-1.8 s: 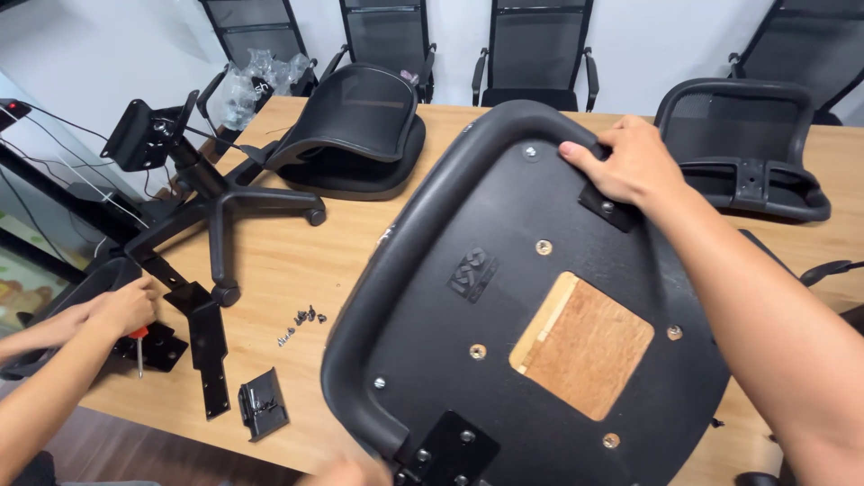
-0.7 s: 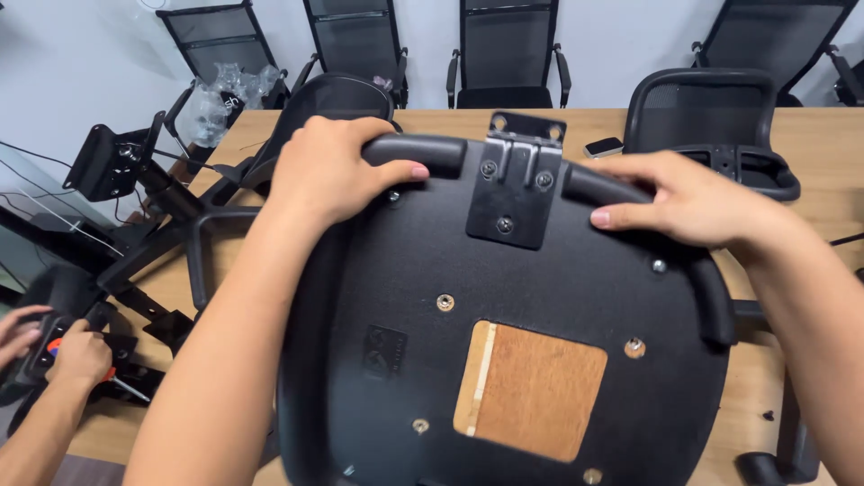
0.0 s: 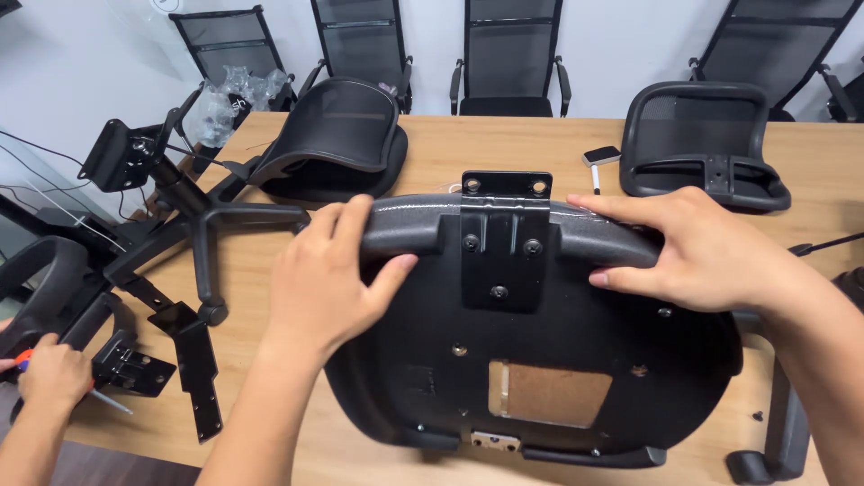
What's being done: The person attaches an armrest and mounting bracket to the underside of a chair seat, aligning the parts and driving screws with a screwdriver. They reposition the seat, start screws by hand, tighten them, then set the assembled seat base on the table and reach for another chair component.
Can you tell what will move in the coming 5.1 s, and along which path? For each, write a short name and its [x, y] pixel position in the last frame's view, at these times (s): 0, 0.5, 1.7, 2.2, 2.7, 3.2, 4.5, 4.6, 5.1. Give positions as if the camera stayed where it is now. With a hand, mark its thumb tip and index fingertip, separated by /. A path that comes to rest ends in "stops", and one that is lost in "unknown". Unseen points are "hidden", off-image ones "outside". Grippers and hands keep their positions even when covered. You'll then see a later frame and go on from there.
black chair seat with metal brackets: [527, 331] [529, 359] [534, 320] [537, 334] [489, 363] [536, 318] [573, 285] stops
black loop armrest: hidden [472, 202] [472, 202] [472, 202] [472, 202] [472, 202] [498, 199] [497, 199] [489, 202]
left hand: [417, 263]/[370, 193] [493, 343]/[454, 251] [512, 311]/[480, 224] [509, 310]/[477, 231] [485, 337]/[460, 240] [497, 326]/[491, 246] [502, 312]/[490, 232] [505, 308]/[491, 229] [498, 296]/[481, 218]
right hand: [593, 282]/[566, 196] [624, 350]/[588, 261] [573, 338]/[564, 227] [551, 294]/[549, 240] [533, 328]/[536, 271] [583, 226]/[557, 186] [521, 226]/[513, 191] [524, 227]/[517, 191] [538, 239]/[532, 204]

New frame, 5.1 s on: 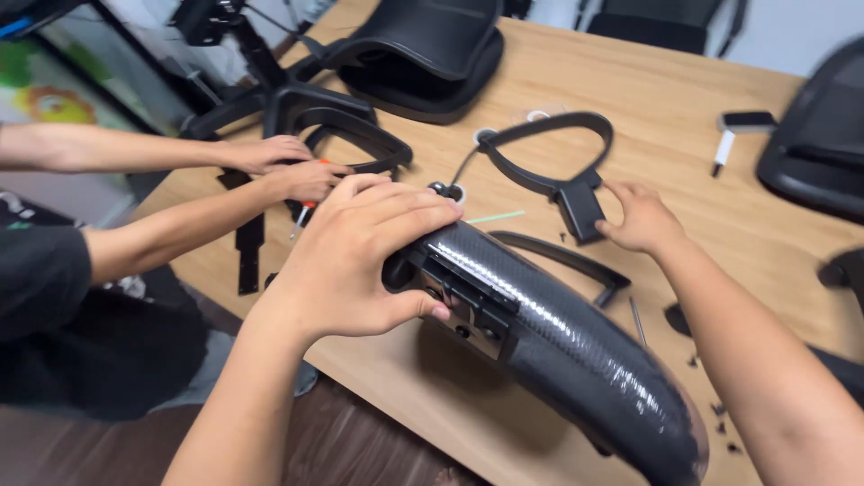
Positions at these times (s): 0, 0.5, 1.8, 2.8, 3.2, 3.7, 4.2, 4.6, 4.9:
black chair seat with metal brackets: [547, 344] [536, 342] [470, 313] [498, 389] [453, 449] [451, 463] [458, 459] [462, 463] [454, 467]
black loop armrest: [553, 162] [579, 149] [555, 151] [555, 82] [564, 163] [567, 277] [524, 349] [557, 322] [576, 285]
left hand: [447, 316]/[455, 213] [442, 341]/[444, 217] [427, 368]/[431, 250] [452, 336]/[435, 210] [461, 383]/[402, 202] [448, 405]/[446, 230] [451, 407]/[439, 224] [452, 410]/[441, 232] [444, 407]/[444, 249]
right hand: [597, 224]/[607, 178] [581, 234]/[602, 185] [558, 201]/[548, 187] [520, 196]/[508, 129] [539, 287]/[541, 183] [570, 366]/[534, 249] [563, 441]/[558, 282] [593, 374]/[612, 293] [553, 427]/[585, 297]

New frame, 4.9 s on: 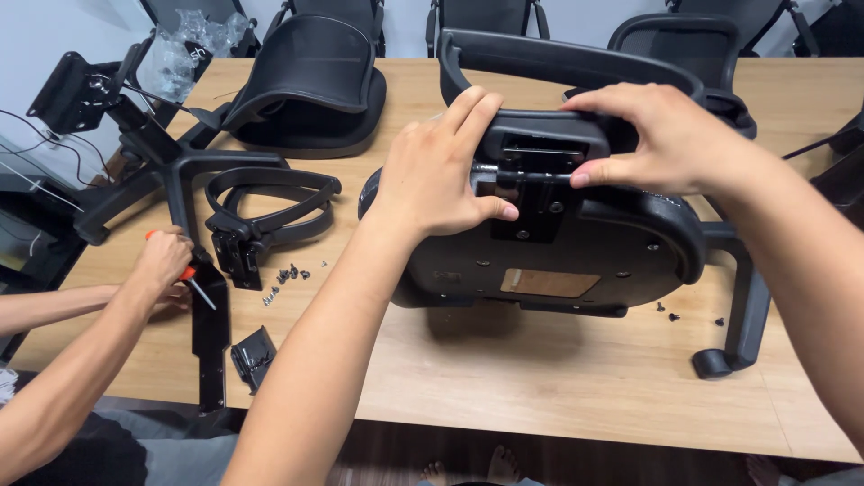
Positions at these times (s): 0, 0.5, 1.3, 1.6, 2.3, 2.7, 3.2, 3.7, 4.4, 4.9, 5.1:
black chair seat with metal brackets: [535, 240] [538, 237] [537, 242] [540, 237] [551, 240] [534, 230] [539, 212] [529, 213] [548, 196] [540, 215] [529, 223]
black loop armrest: [567, 84] [568, 69] [554, 69] [555, 68] [558, 68] [534, 62] [542, 67] [552, 70] [543, 67] [538, 57] [528, 58]
left hand: [510, 220]/[493, 93] [531, 197]/[512, 101] [543, 170]/[522, 116] [544, 173]/[523, 119] [548, 177]/[546, 119] [529, 161]/[523, 103] [530, 146]/[525, 90] [496, 151]/[489, 111] [513, 150]/[507, 93] [543, 148]/[531, 94] [541, 150]/[530, 94]
right hand: [579, 181]/[567, 107] [576, 173]/[573, 110] [572, 206]/[562, 108] [574, 208]/[564, 115] [578, 206]/[567, 116] [611, 167]/[619, 82] [656, 162]/[643, 135] [713, 189]/[712, 175] [676, 324]/[675, 319] [700, 163]/[707, 152] [598, 156]/[609, 143]

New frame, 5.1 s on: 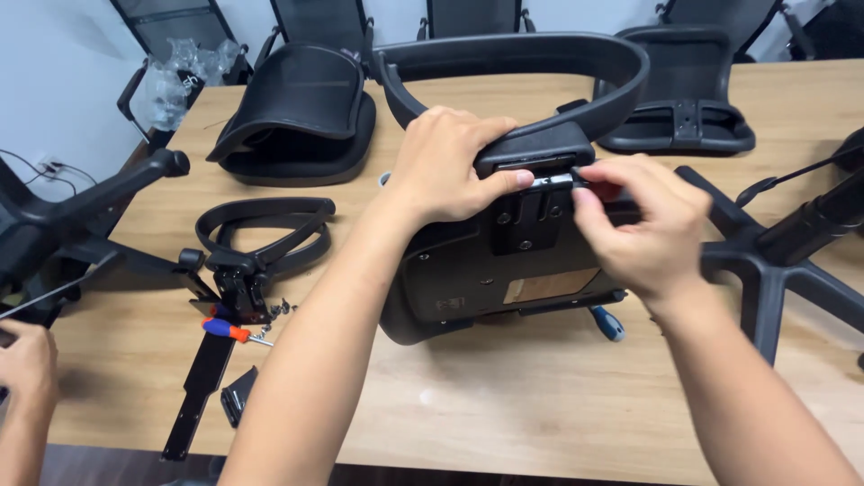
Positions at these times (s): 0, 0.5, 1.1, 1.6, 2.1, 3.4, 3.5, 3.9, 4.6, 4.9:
right hand: [585, 189]/[595, 176] [569, 183]/[579, 169] [563, 179]/[577, 177] [574, 167]/[581, 181] [574, 172]/[581, 170] [557, 172]/[584, 175] [561, 163]/[585, 183] [565, 178]/[585, 178] [552, 164]/[581, 186] [555, 166]/[582, 186]

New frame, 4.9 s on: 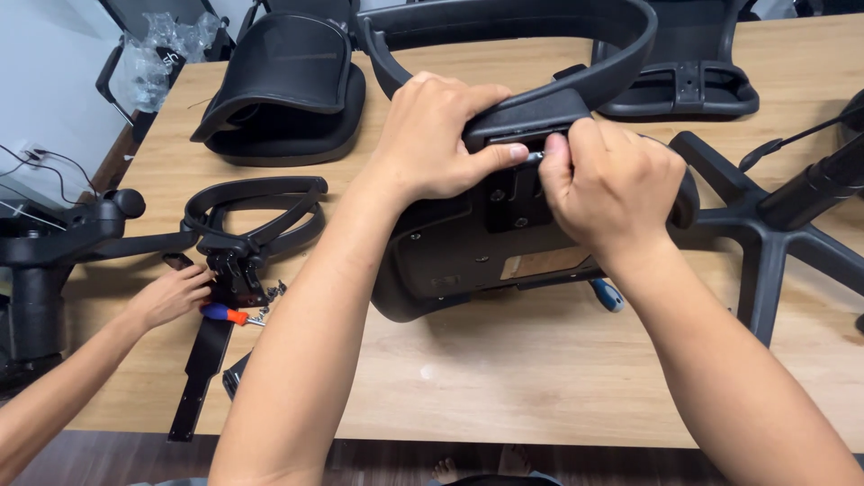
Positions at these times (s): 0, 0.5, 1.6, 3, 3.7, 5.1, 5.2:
black loop armrest: [508, 61] [508, 65] [483, 47] [465, 57] [460, 51] [479, 65] [480, 64]
small black screw: [564, 141] [561, 141] [524, 131] [537, 117] [540, 117] [548, 123] [546, 129]
blue and grey screwdriver: [606, 293] [606, 293] [606, 293] [721, 250] [636, 244] [619, 245] [634, 243]
left hand: [523, 157]/[507, 100] [518, 155]/[503, 102] [483, 145]/[471, 96] [499, 136]/[482, 92] [504, 133]/[488, 87] [505, 144]/[487, 95] [502, 149]/[481, 96]
right hand: [556, 138]/[584, 159] [718, 196]/[705, 219] [615, 266]/[628, 244] [746, 290]/[771, 268] [659, 284]/[687, 257] [636, 300]/[695, 277] [650, 297]/[719, 275]

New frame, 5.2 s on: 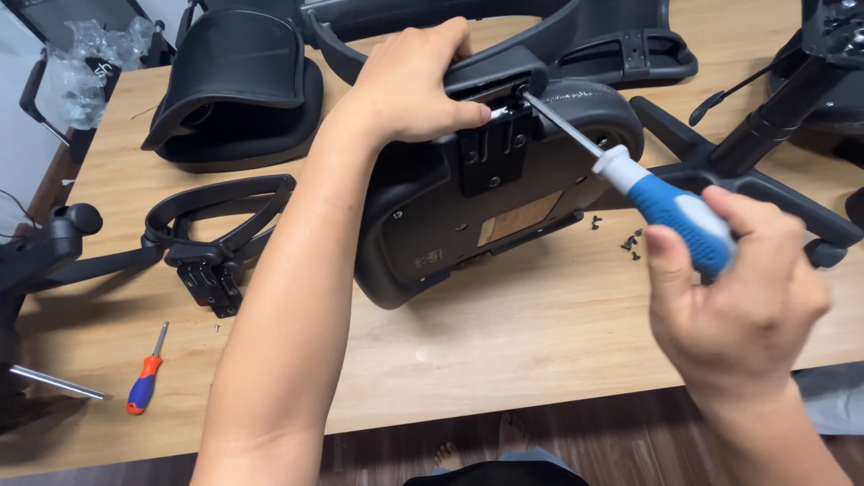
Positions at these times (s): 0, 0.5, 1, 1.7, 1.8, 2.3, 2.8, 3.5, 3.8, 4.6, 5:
black loop armrest: [452, 32] [443, 35] [446, 17] [443, 19] [447, 20] [448, 16] [452, 17] [446, 13] [443, 10] [454, 17] [449, 21]
small black screw: [522, 92] [531, 92] [523, 87] [521, 91] [525, 90] [527, 89] [531, 94] [540, 88] [542, 89] [544, 95] [543, 101]
blue and grey screwdriver: [628, 175] [629, 185] [606, 198] [620, 182] [623, 184] [589, 210] [598, 212] [612, 198] [611, 205] [624, 206] [623, 209]
left hand: [482, 116]/[455, 65] [491, 113]/[497, 57] [493, 102]/[495, 47] [490, 108]/[498, 49] [494, 106]/[498, 51] [500, 108]/[501, 48] [505, 113]/[511, 54] [513, 105]/[512, 56] [516, 107]/[502, 75] [516, 112]/[514, 66] [516, 116]/[516, 62]
right hand: [642, 235]/[705, 200] [633, 240]/[703, 202] [619, 248]/[667, 217] [623, 238]/[674, 210] [634, 236]/[684, 208] [604, 255]/[622, 239] [596, 258]/[635, 232] [623, 251]/[665, 234] [660, 235]/[672, 224] [652, 257]/[681, 225] [634, 254]/[679, 238]

